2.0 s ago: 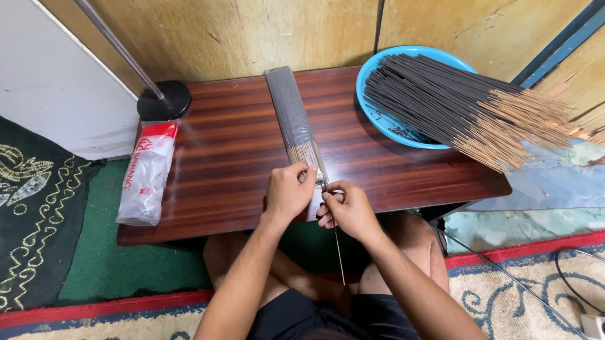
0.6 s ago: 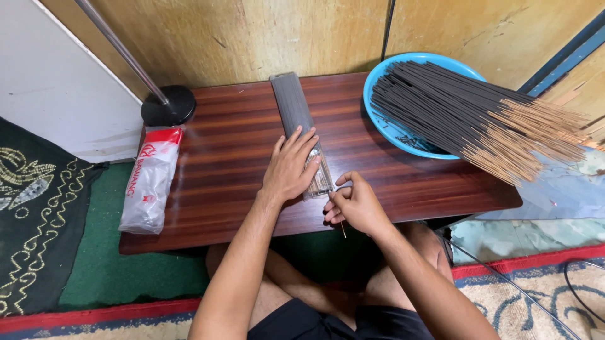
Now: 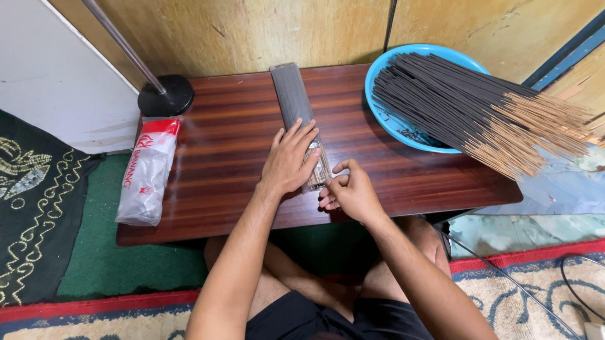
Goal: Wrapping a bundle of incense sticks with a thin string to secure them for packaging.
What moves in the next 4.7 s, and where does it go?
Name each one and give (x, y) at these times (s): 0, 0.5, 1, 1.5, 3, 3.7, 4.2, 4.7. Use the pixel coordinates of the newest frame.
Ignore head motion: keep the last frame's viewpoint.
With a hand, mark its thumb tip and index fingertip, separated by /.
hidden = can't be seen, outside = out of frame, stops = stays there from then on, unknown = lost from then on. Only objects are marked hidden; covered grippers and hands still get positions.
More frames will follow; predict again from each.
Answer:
single black incense stick: (317, 154) (314, 142) (311, 134) hidden hidden hidden hidden hidden
right hand: (330, 179)/(334, 173) (330, 179)/(335, 171) (330, 180)/(334, 171) (327, 189)/(334, 174) (332, 184)/(337, 174) (328, 188)/(337, 171) (323, 189)/(334, 171) (321, 190)/(332, 171)

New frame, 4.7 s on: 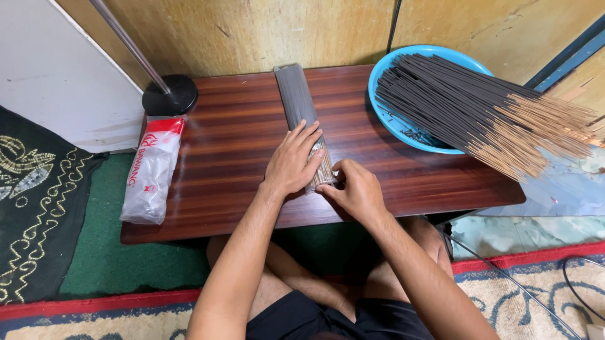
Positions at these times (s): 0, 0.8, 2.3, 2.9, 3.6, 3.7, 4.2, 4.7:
single black incense stick: hidden hidden hidden hidden hidden hidden (449, 136) (366, 161)
left hand: (321, 154)/(319, 133) (321, 154)/(319, 133) (320, 154)/(319, 133) (321, 154)/(319, 134) (408, 181)/(413, 171) (410, 185)/(413, 176) (408, 187)/(411, 177) (350, 153)/(348, 136)
right hand: (323, 190)/(334, 171) (326, 190)/(334, 171) (332, 186)/(334, 182) (331, 192)/(331, 188) (487, 171)/(501, 163) (488, 175)/(502, 167) (493, 168)/(499, 167) (401, 181)/(406, 178)

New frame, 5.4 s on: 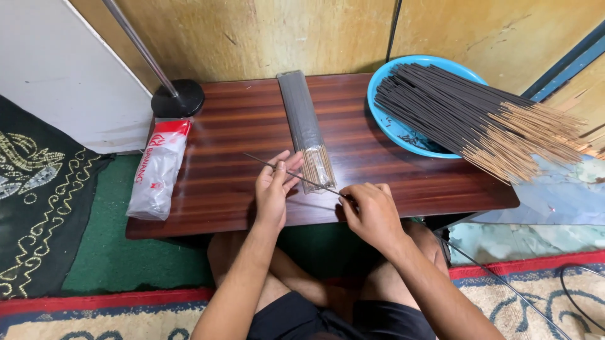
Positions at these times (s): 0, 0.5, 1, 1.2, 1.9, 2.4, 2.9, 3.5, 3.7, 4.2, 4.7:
single black incense stick: (326, 189) (350, 206) (367, 231) (370, 240) (364, 258) (355, 258) (346, 250) (344, 241) (339, 236) (329, 226) (320, 206)
left hand: (281, 163)/(287, 151) (293, 165)/(301, 157) (320, 185)/(316, 164) (323, 190)/(320, 169) (317, 183)/(317, 181) (316, 182)/(316, 181) (325, 186)/(323, 191) (321, 188)/(318, 194) (318, 188)/(316, 194) (308, 176)/(304, 183) (305, 158)/(305, 136)
right hand: (344, 201)/(342, 194) (335, 201)/(333, 195) (348, 206)/(349, 202) (348, 214)/(349, 210) (341, 219)/(341, 217) (333, 214)/(334, 213) (325, 198)/(327, 196) (329, 212)/(327, 206) (321, 205)/(319, 200) (317, 201)/(317, 196) (307, 187)/(320, 184)

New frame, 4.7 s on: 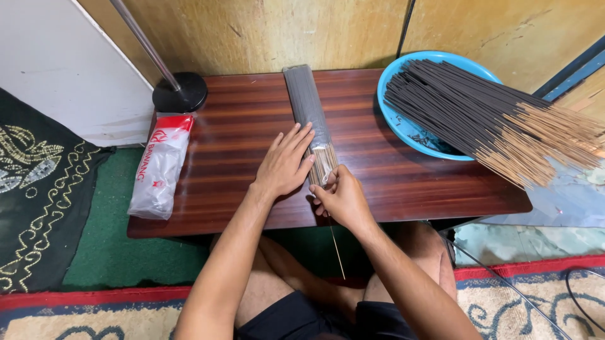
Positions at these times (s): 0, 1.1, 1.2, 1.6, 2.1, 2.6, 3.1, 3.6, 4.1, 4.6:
single black incense stick: (328, 208) (317, 169) (318, 168) (318, 156) (316, 145) (315, 136) hidden hidden hidden hidden
right hand: (315, 188)/(328, 185) (319, 188)/(328, 184) (320, 189)/(328, 186) (323, 191)/(330, 188) (321, 188)/(329, 184) (323, 189)/(330, 184) (327, 190)/(335, 184) (325, 189)/(335, 184) (325, 192)/(335, 182) (332, 174)/(339, 171)

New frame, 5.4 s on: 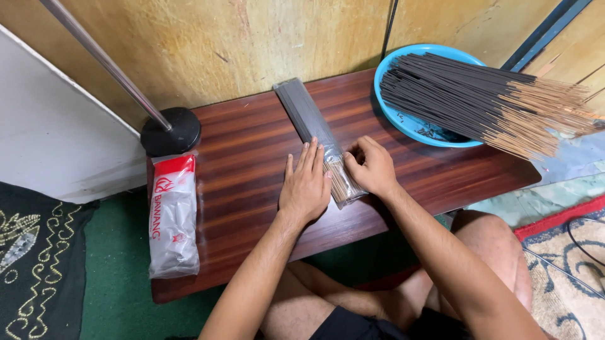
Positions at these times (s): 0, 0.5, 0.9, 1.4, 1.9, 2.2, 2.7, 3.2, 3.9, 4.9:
clear plastic packet of incense sticks: (317, 139) (317, 142) (314, 143) (313, 140) (314, 136) (319, 133) (322, 134) (322, 133) (328, 126) (323, 132)
left hand: (328, 173)/(320, 147) (326, 174)/(318, 148) (325, 176)/(316, 150) (327, 175)/(318, 148) (334, 177)/(327, 147) (337, 174)/(332, 145) (343, 159)/(337, 136) (343, 160)/(339, 139) (371, 149)/(365, 133) (349, 154)/(343, 131)
right hand: (345, 158)/(351, 158) (350, 154)/(352, 153) (359, 148)/(357, 148) (350, 149)/(353, 152) (335, 157)/(343, 153) (347, 165)/(349, 157) (367, 196)/(357, 164) (365, 194)/(360, 166) (410, 143)/(412, 136) (445, 116)/(447, 113)

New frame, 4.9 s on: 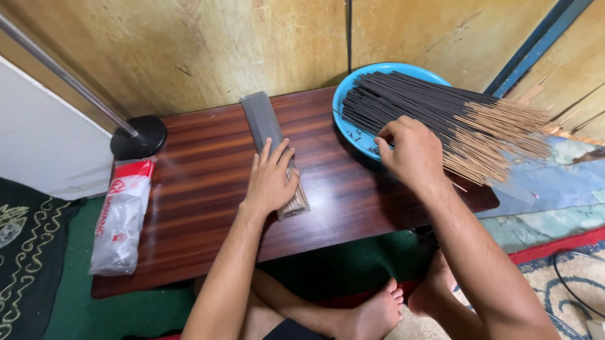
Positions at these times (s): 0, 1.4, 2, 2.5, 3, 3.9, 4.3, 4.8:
clear plastic packet of incense sticks: (273, 151) (205, 166) stops
single black incense stick: (397, 148) (280, 212) (288, 247) (294, 260) (284, 260) (282, 261) (288, 269) (289, 269)
left hand: (294, 175)/(292, 152) (225, 184)/(232, 171) (247, 214)/(224, 186) (241, 220)/(228, 217) (236, 221)/(225, 223) (238, 221)/(228, 222) (236, 223)/(227, 225) (234, 222)/(230, 220)
right hand: (381, 142)/(384, 140) (264, 209)/(260, 203) (265, 222)/(263, 221) (263, 239)/(266, 238) (252, 237)/(255, 235) (261, 244)/(260, 231) (253, 243)/(253, 231) (253, 242)/(254, 230)

